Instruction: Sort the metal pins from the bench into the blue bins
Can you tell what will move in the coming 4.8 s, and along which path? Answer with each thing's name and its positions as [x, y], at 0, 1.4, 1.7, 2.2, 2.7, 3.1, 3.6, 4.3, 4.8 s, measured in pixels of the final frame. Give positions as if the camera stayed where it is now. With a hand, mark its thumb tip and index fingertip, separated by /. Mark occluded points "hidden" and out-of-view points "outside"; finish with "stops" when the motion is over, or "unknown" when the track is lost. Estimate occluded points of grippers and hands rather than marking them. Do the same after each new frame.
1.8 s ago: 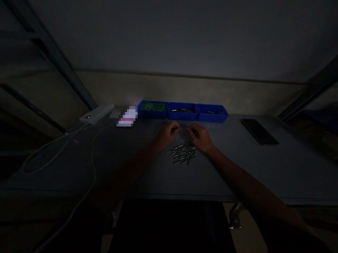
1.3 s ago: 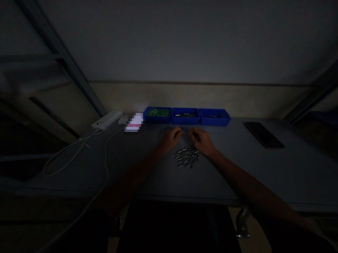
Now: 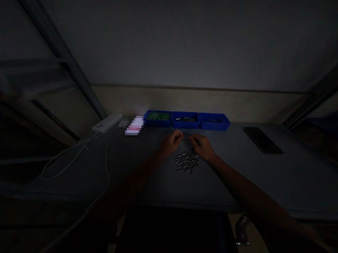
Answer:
left hand: [183, 138]/[183, 137] [184, 136]/[184, 139] [183, 137]/[184, 137] [183, 136]/[183, 139] [183, 135]/[181, 142] [184, 137]/[184, 138] [183, 136]/[182, 141] [181, 135]/[182, 138] [176, 157]/[174, 152]
right hand: [189, 138]/[190, 144] [189, 137]/[188, 138] [189, 137]/[188, 140] [189, 138]/[188, 141] [188, 139]/[188, 138] [191, 137]/[190, 141] [191, 137]/[192, 141] [190, 138]/[190, 137] [209, 118]/[211, 118]

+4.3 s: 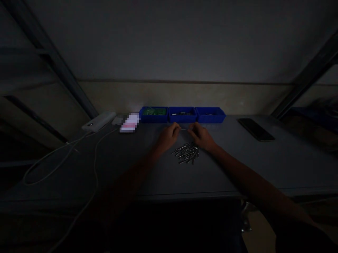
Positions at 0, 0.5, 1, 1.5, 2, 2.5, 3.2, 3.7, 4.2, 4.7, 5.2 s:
slim metal pin: hidden hidden [176, 147] [179, 137] [180, 135] [182, 129] [183, 129] [184, 127] [188, 127] hidden hidden
left hand: [180, 129]/[180, 131] [176, 151]/[173, 147] [172, 147]/[172, 147] [174, 140]/[174, 143] [177, 133]/[178, 134] [179, 131]/[178, 134] [180, 130]/[179, 133] [179, 129]/[179, 131] [181, 140]/[181, 142] [178, 143]/[179, 146] [178, 134]/[180, 135]
right hand: [188, 131]/[188, 130] [206, 110]/[207, 111] [199, 120]/[200, 121] [183, 137]/[182, 135] [185, 137]/[183, 136] [185, 131]/[185, 132] [186, 130]/[186, 130] [187, 129]/[188, 132] [190, 126]/[192, 131] [212, 110]/[214, 109] [183, 133]/[182, 132]

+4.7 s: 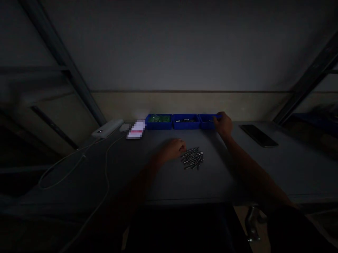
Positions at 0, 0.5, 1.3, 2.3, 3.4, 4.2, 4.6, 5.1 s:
left hand: [183, 148]/[184, 151] [183, 139]/[185, 140] [182, 135]/[184, 134] [183, 138]/[185, 139] [184, 135]/[185, 137] [182, 135]/[183, 136] [182, 134]/[183, 137] [184, 135]/[185, 132]
right hand: [214, 116]/[217, 115] [188, 138]/[187, 137] [189, 138]/[188, 138] [189, 137]/[188, 139] [189, 136]/[188, 135] [189, 138]/[188, 136] [189, 137]/[189, 135] [189, 135]/[190, 137]

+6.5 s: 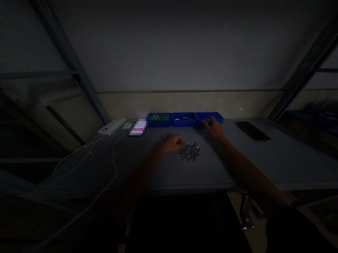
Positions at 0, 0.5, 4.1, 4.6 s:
left hand: [183, 145]/[182, 145] [176, 139]/[178, 141] [181, 135]/[181, 137] [180, 135]/[181, 137]
right hand: [203, 121]/[207, 117] [184, 139]/[183, 137] unknown

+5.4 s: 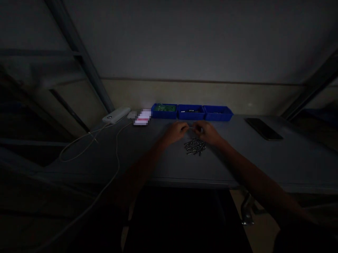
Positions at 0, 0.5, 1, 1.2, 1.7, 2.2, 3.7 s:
slim metal pin: [191, 128] [193, 125] [199, 118] hidden hidden hidden hidden
left hand: [189, 128]/[189, 131] [189, 126]/[189, 126] [191, 133]/[190, 134] [190, 140]/[190, 138] [188, 137]/[189, 137] [186, 137]/[187, 140] [187, 132]/[186, 133]
right hand: [194, 130]/[192, 128] [195, 126]/[194, 128] [203, 116]/[203, 118] [214, 111]/[220, 110] [195, 126]/[195, 126] [193, 129]/[193, 130] [193, 131]/[193, 133]

